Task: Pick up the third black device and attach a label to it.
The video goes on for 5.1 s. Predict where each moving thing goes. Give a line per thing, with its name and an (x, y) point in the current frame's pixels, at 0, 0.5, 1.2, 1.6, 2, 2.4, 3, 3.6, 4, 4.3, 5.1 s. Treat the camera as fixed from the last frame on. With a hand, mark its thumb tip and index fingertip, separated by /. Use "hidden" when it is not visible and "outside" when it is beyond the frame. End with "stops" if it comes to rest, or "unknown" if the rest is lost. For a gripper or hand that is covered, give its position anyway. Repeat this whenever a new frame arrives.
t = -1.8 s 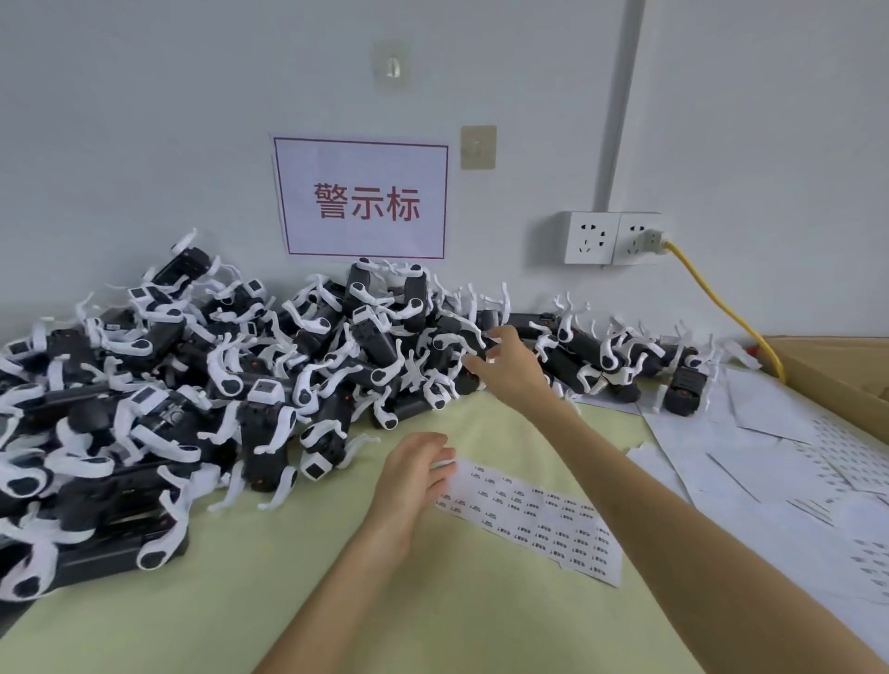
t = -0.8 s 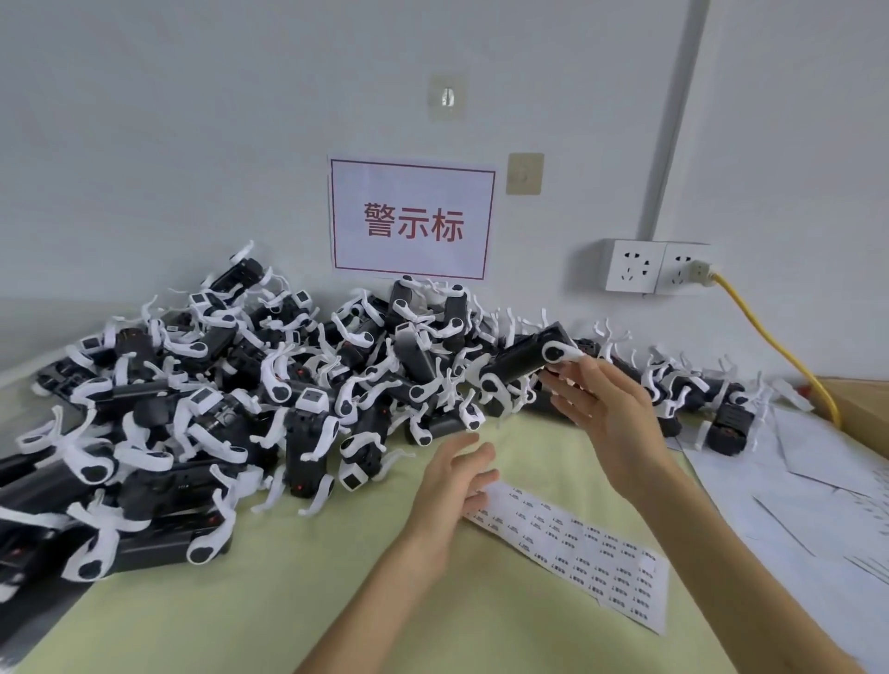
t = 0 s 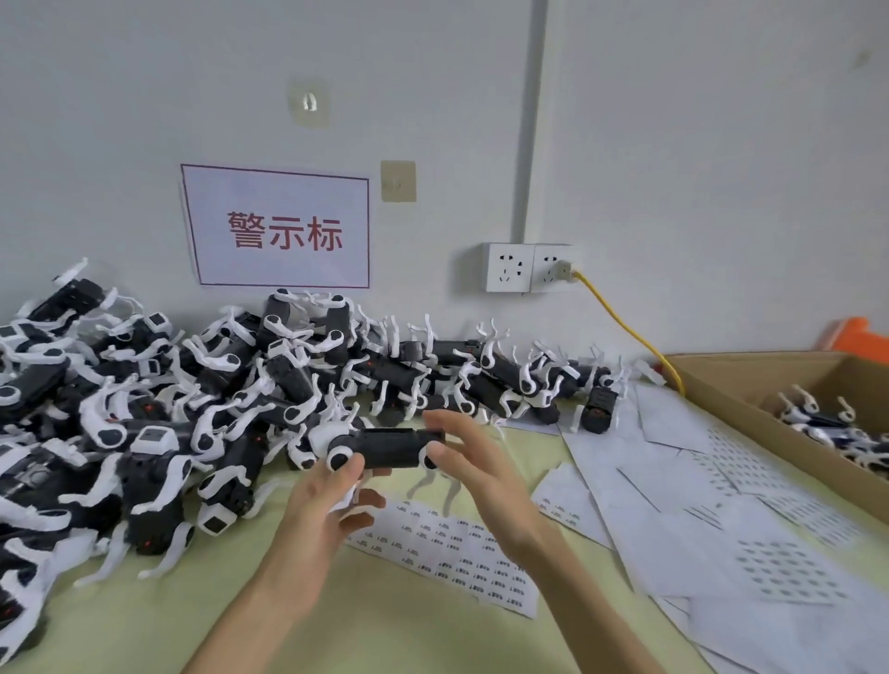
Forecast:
black robot dog toy with white legs: (386, 447) (394, 457) (339, 461) (300, 466) (309, 475) (336, 489) (327, 481) (365, 497) (360, 492) (362, 497) (370, 502)
white sheet of labels: (442, 552) (442, 552) (442, 552) (432, 548) (433, 521) (408, 568) (424, 588) (410, 595) (396, 585) (397, 586) (386, 598)
left hand: (366, 459)/(383, 459) (319, 433)/(392, 452) (333, 458)/(373, 473) (308, 433)/(334, 457) (330, 444)/(353, 464) (364, 474)/(401, 471) (349, 447)/(390, 451) (390, 482)/(417, 485) (387, 479)/(411, 471) (388, 485)/(413, 478) (398, 491)/(415, 485)
right hand: (429, 447)/(417, 419) (436, 441)/(415, 432) (419, 459)/(410, 456) (408, 529)/(415, 490) (439, 463)/(428, 436) (402, 482)/(410, 452) (414, 466)/(399, 449) (426, 461)/(416, 469) (422, 466)/(415, 463) (417, 472)/(417, 466) (443, 454)/(435, 459)

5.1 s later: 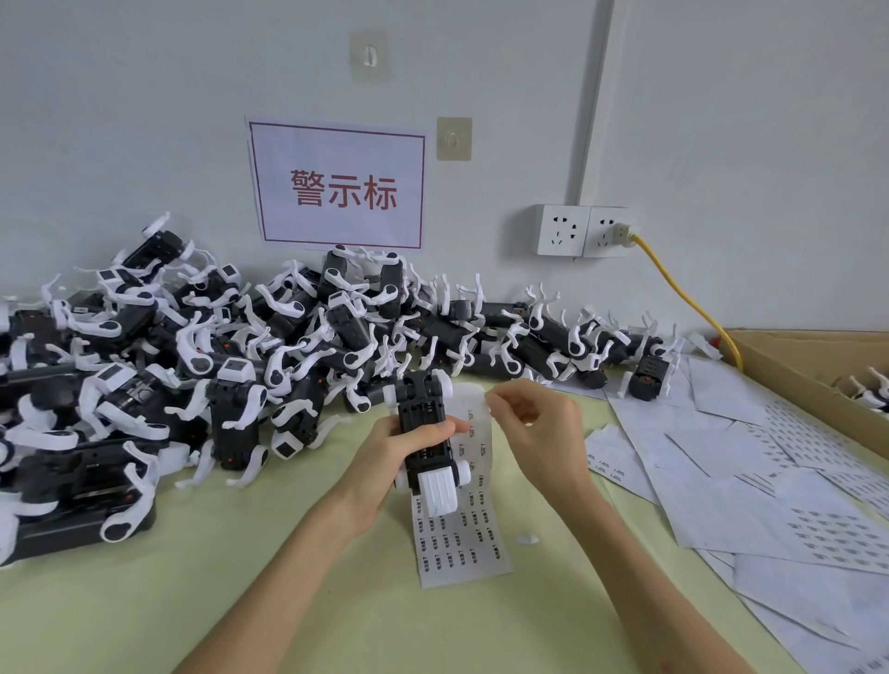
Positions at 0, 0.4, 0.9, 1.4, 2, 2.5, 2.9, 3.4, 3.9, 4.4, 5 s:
black robot dog toy with white legs: (426, 435) (408, 422) (415, 421) (391, 407) (414, 425) (424, 435) (431, 442) (428, 435) (426, 427) (431, 441) (432, 443)
white sheet of labels: (457, 493) (439, 496) stops
small white label sticker: (488, 399) (486, 409) (481, 402) (453, 399) (468, 409) (466, 412) (466, 419) (472, 411) (468, 401) (449, 414) (450, 415)
left hand: (455, 425)/(467, 425) (436, 410)/(437, 418) (444, 407)/(450, 425) (411, 390)/(429, 404) (438, 406)/(453, 418) (451, 419)/(461, 430) (464, 430)/(466, 437) (456, 421)/(461, 431) (432, 392)/(454, 419) (425, 385)/(471, 424) (435, 389)/(470, 423)
right hand: (493, 401)/(486, 403) (496, 406)/(486, 386) (488, 401)/(481, 398) (466, 412)/(464, 409) (479, 404)/(475, 398) (475, 417)/(473, 412) (476, 425)/(477, 425) (475, 414)/(476, 420) (469, 401)/(468, 416) (450, 416)/(448, 430) (450, 415)/(448, 429)

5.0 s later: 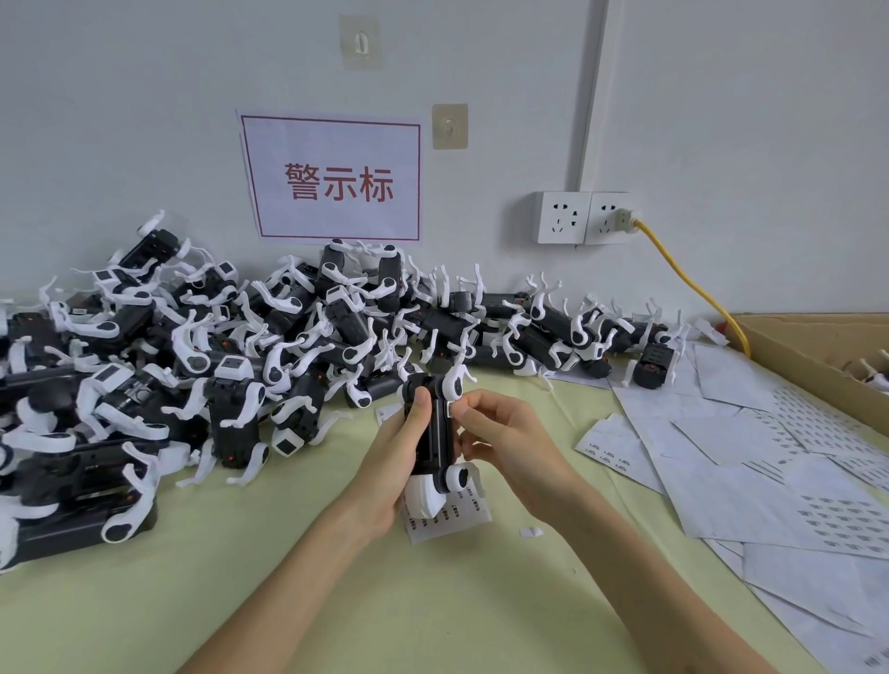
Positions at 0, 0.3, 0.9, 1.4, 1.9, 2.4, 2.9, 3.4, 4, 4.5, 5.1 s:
small white label sticker: (450, 409) (450, 409) (448, 409) (448, 406) (448, 410) (446, 410) hidden hidden hidden hidden (431, 404)
left hand: (433, 382)/(471, 416) (433, 383)/(466, 408) (431, 381)/(464, 413) (428, 378)/(478, 410) (429, 378)/(473, 431) (422, 378)/(470, 425) (434, 386)/(474, 423) (434, 384)/(471, 421) (433, 388)/(469, 424) (438, 396)/(467, 429) (411, 374)/(450, 421)
right hand: (450, 408)/(448, 423) (450, 410)/(449, 422) (448, 413)/(453, 426) (447, 410)/(454, 422) (447, 413)/(454, 430) (445, 413)/(454, 428) (448, 412)/(467, 432) (450, 419)/(466, 432) (450, 422)/(466, 435) (451, 416)/(448, 418) (452, 435)/(472, 442)

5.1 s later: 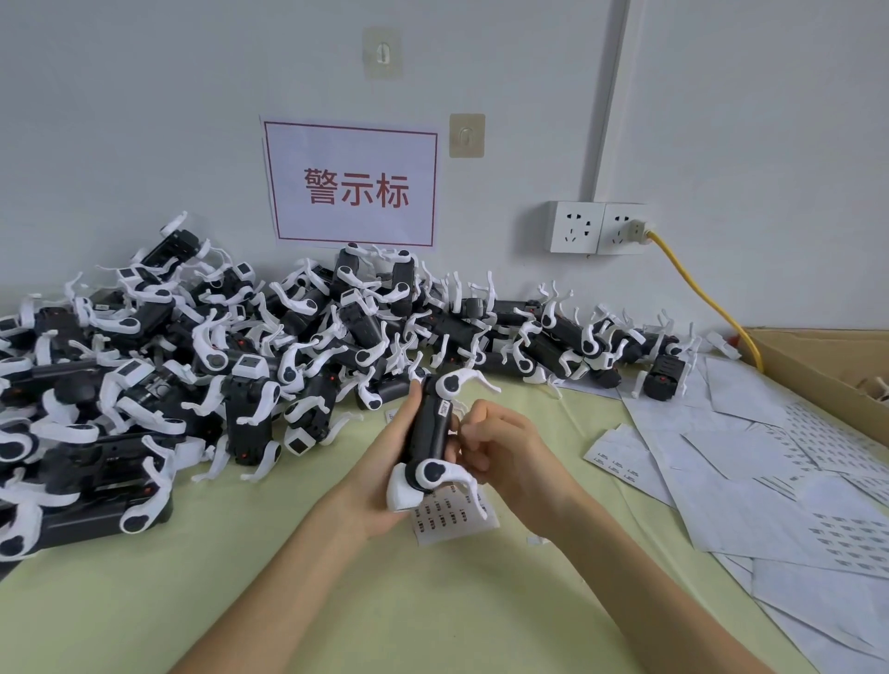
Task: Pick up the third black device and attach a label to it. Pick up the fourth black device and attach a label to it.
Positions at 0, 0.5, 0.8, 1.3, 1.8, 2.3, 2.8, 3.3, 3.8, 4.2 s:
black robot dog toy with white legs: (429, 436) (441, 458) (457, 445) (478, 399) outside hidden hidden hidden hidden hidden
black robot dog toy with white legs: (393, 388) (393, 388) (393, 388) (393, 388) (393, 388) (393, 388) (394, 387) (390, 391) (456, 383) (481, 448)
small white label sticker: (443, 409) (463, 436) (483, 428) (498, 389) hidden hidden hidden hidden hidden hidden
left hand: (424, 378)/(461, 425) (469, 406)/(481, 470) (448, 400)/(492, 455) (397, 384)/(423, 398) (403, 399)/(425, 415) (425, 440)/(431, 439) (437, 453)/(440, 447) (435, 445)/(440, 447) (427, 402)/(409, 371) (469, 411)/(499, 449)
right hand: (462, 439)/(483, 447) (510, 384)/(470, 381) (492, 400)/(472, 413) (515, 381)/(488, 399) (771, 339)/(735, 339) (540, 369)/(530, 362) (419, 394)/(420, 372) (415, 360)/(421, 367) (476, 309)/(488, 347) (511, 323)/(469, 381)

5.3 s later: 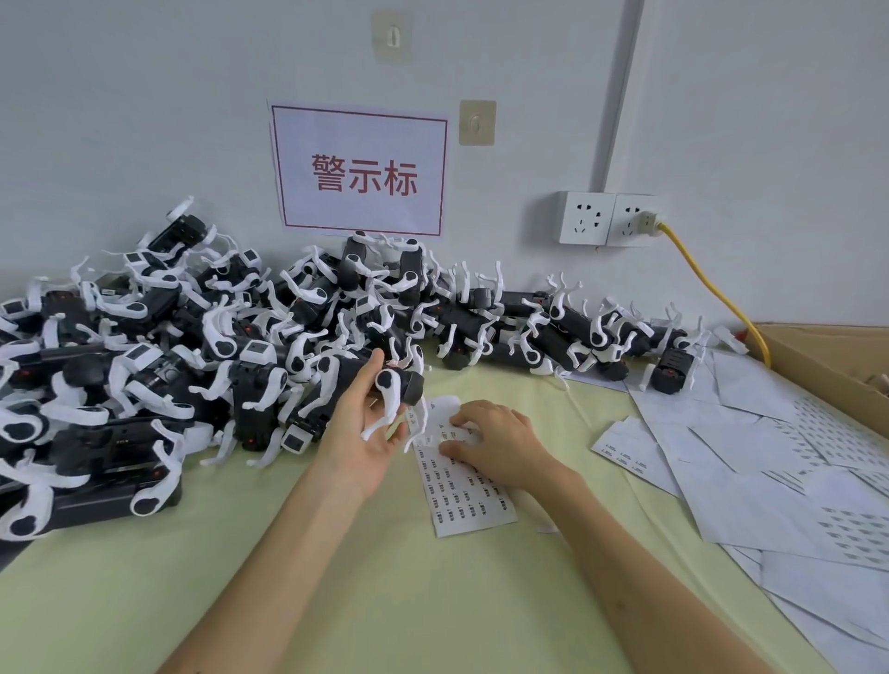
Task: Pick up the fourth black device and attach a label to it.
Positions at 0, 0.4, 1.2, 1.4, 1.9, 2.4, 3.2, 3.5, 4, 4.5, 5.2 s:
black robot dog toy with white legs: (378, 384) (388, 390) (417, 387) (426, 395) (433, 398) (436, 400) (424, 397) (419, 391) stops
white sheet of labels: (460, 470) (474, 440) (475, 454) (468, 457) (463, 465) (465, 466) stops
small white label sticker: hidden hidden hidden hidden hidden hidden (486, 361) (464, 364) stops
left hand: (392, 353)/(402, 378) (416, 363)/(413, 385) (447, 384)/(461, 379) (451, 392)/(459, 380) (461, 401)/(463, 384) (467, 405)/(464, 386) (452, 397)/(448, 394) (450, 382)/(457, 387) (438, 374)/(458, 382) stops
right hand: (440, 439)/(452, 419) (461, 408)/(458, 374) (454, 387)/(451, 375) (455, 386)/(448, 381) (468, 389)/(453, 398) (472, 390)/(457, 398) (497, 366)/(486, 360) (473, 374)/(465, 347) (473, 372)/(468, 356) (473, 371)/(460, 365) (471, 373)/(471, 379)

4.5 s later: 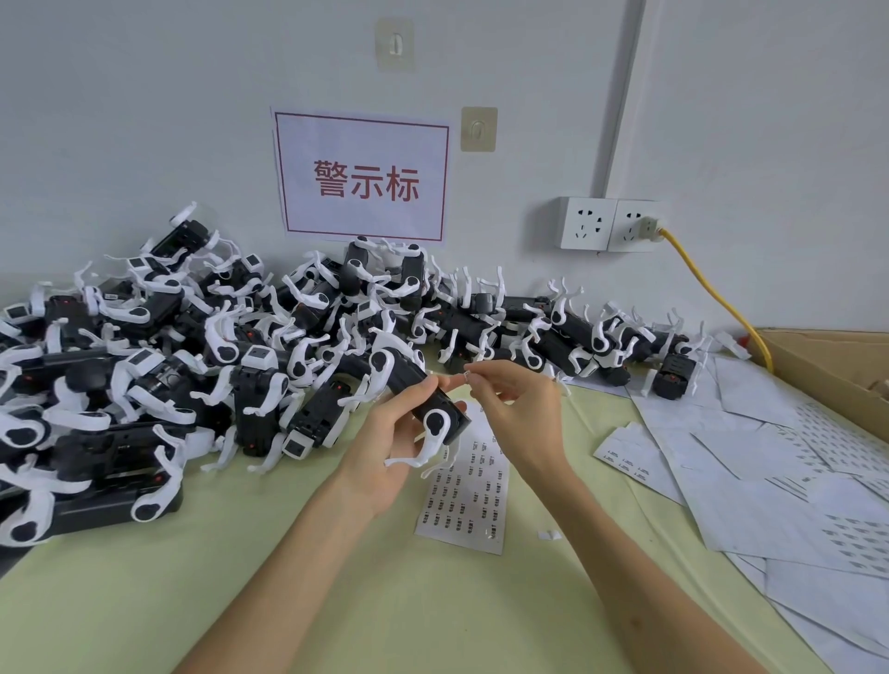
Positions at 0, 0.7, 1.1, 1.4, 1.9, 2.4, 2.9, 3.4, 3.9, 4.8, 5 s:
black robot dog toy with white legs: (418, 393) (418, 393) (412, 386) (405, 381) (484, 344) (465, 402) (424, 388) (431, 390) stops
left hand: (438, 378)/(456, 384) (442, 377)/(457, 386) (401, 354)/(434, 365) (392, 350)/(427, 361) (417, 394)/(439, 402) (461, 398)/(488, 411) (418, 365)/(456, 370) (429, 371)/(457, 375) stops
right hand: (475, 376)/(462, 370) (473, 379)/(472, 385) (445, 385)/(443, 366) (435, 399)/(449, 357) (523, 332)/(517, 338) (493, 358)/(482, 342) (462, 373)/(461, 382) (457, 373)/(454, 384) stops

